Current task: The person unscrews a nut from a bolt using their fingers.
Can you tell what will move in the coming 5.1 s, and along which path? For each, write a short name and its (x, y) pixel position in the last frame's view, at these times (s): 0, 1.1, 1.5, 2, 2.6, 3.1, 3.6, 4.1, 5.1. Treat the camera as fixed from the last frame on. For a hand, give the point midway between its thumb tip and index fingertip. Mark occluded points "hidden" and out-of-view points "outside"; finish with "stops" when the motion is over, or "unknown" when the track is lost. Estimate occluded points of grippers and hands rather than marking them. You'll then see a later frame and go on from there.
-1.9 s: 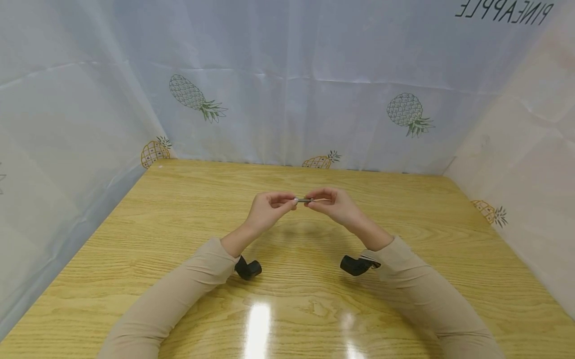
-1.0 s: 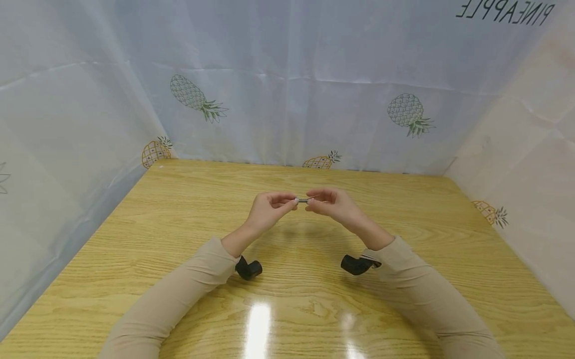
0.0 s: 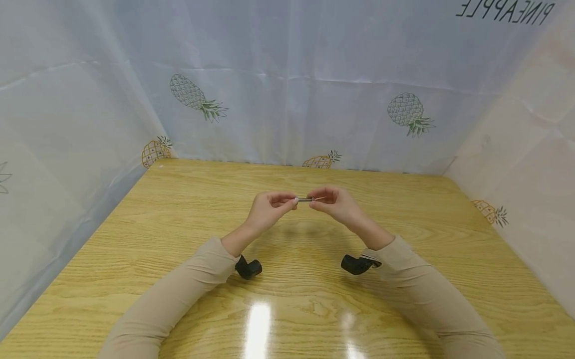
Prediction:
silver metal bolt: (303, 200) (302, 200) (298, 202) (295, 206) (293, 210) (290, 214) (288, 218) (287, 220) (287, 223)
small silver nut: (313, 199) (314, 200) (316, 202) (318, 204) (320, 207) (322, 211) (321, 215) (322, 217) (323, 221)
left hand: (297, 200) (294, 201) (291, 201) (289, 206) (286, 210) (284, 213) (282, 217) (282, 219) (280, 225)
right hand: (308, 201) (311, 202) (313, 203) (317, 205) (319, 208) (321, 213) (320, 218) (321, 219) (323, 225)

